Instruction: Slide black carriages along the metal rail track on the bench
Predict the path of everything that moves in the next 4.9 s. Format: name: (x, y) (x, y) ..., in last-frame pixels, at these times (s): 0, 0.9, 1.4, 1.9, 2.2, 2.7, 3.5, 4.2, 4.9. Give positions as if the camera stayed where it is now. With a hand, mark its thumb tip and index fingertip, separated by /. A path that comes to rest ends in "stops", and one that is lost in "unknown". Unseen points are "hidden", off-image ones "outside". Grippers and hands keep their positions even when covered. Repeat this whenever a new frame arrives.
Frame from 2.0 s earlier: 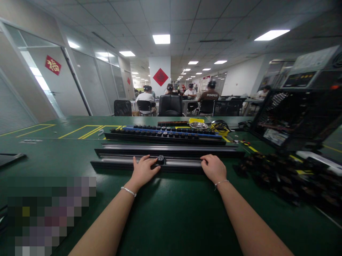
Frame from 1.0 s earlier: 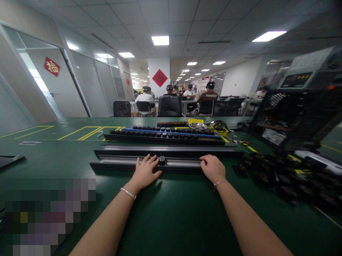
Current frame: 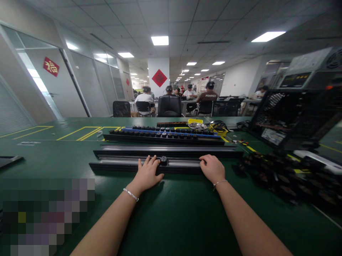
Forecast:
small black socket carriage: (164, 161) (166, 161) (168, 161) (169, 161) (169, 161) (171, 161) (174, 161) (176, 161) (183, 161)
right hand: (204, 161)/(199, 160) (200, 161)/(196, 160) (177, 173)/(171, 165) (178, 174)/(171, 165) (178, 173)/(172, 165) (180, 172)/(173, 165) (180, 170)/(177, 166) (181, 169)/(179, 167) (183, 163)/(185, 168)

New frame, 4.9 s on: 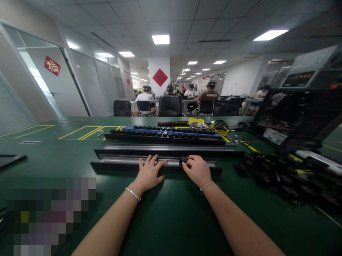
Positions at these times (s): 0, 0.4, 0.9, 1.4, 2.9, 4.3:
small black socket carriage: (184, 161) (187, 160) (188, 161) (191, 161) (195, 160) (199, 160)
right hand: (184, 163)/(186, 167) (185, 162)/(186, 156) (185, 163)/(186, 159) (189, 162)/(189, 160) (193, 162)/(194, 159) (196, 162)/(198, 159)

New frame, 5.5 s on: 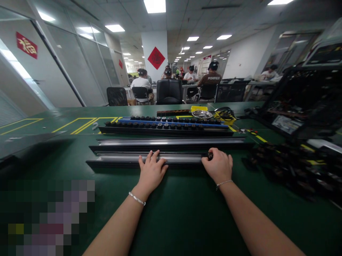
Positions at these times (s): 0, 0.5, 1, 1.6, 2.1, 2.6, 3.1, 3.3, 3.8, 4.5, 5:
small black socket carriage: (211, 156) (215, 156) (219, 156) (230, 156) (249, 159) hidden hidden hidden hidden hidden hidden
short dark metal rail: (160, 162) (160, 162) (160, 162) (160, 162) (158, 162) (158, 157) (160, 153) stops
long black rail filled with socket carriages: (166, 129) (166, 129) (166, 129) (166, 129) (166, 129) (166, 129) (166, 129) (164, 128) (165, 128) (167, 137) (167, 179)
small black socket carriage: hidden hidden hidden hidden hidden hidden hidden hidden hidden (231, 137) (240, 182)
left hand: (166, 166)/(165, 162) (166, 165)/(164, 163) (165, 165)/(164, 163) (165, 165)/(164, 163) (165, 165)/(164, 162) (165, 161)/(164, 158) (164, 142)/(160, 137) (161, 132)/(160, 121) (154, 134)/(157, 123) (151, 144)/(157, 129) (145, 188)/(155, 164)
right hand: (208, 158)/(209, 155) (212, 158)/(212, 154) (217, 159)/(218, 152) (226, 158)/(228, 153) (242, 161)/(244, 156) (245, 161)/(247, 155) (212, 129)/(213, 133) (205, 134)/(206, 133) (205, 133)/(205, 133) (241, 148)/(236, 147) (252, 194)/(245, 191)

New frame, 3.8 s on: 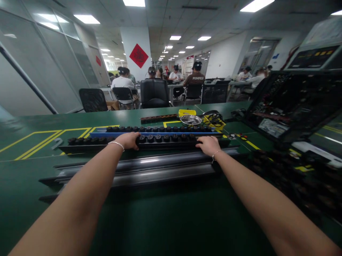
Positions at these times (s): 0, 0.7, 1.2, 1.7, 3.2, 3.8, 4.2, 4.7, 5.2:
long black rail filled with socket carriages: (150, 142) (149, 167) (152, 239) (154, 225) (162, 213) (160, 215) (156, 216) (158, 216) (154, 214)
small black socket carriage: hidden (233, 162) (251, 228) (235, 212) (222, 201) (219, 197) (218, 196) (216, 194) (221, 201)
left hand: (137, 150)/(140, 135) (127, 180)/(136, 152) outside/(135, 209) (125, 249)/(138, 202) (155, 227)/(152, 199) (194, 233)/(199, 205) (192, 235)/(201, 210) (192, 236)/(200, 211) (192, 238)/(199, 211)
right hand: (196, 144)/(196, 144) (243, 173)/(236, 169) (264, 238)/(253, 229) (249, 222)/(240, 216) (233, 204)/(229, 187) (216, 197)/(217, 186) (219, 202)/(218, 186) (302, 206)/(288, 195) unknown

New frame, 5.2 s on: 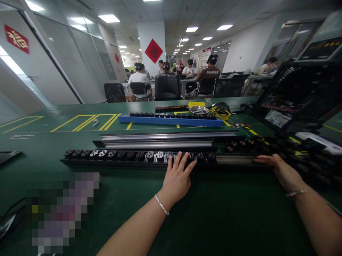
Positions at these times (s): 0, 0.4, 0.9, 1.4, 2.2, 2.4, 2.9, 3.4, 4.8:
small black socket carriage: (212, 156) (211, 156) (210, 157) (213, 157) (218, 157) (219, 158) (222, 157) (224, 157) (231, 156)
left hand: (189, 177)/(196, 162) (189, 176)/(196, 161) (190, 176)/(195, 162) (203, 176)/(209, 158) (201, 180)/(208, 163) stops

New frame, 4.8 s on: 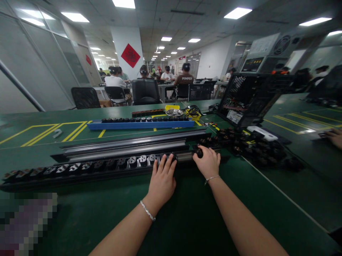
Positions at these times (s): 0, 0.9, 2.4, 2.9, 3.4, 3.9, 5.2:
small black socket carriage: (199, 152) (205, 152) (212, 151) (218, 151) (220, 150) (225, 151) (244, 155)
right hand: (197, 154)/(198, 148) (202, 153)/(203, 148) (209, 153)/(212, 147) (213, 152)/(217, 147) (215, 151)/(220, 147) (219, 151)/(223, 148) (237, 157)/(242, 155)

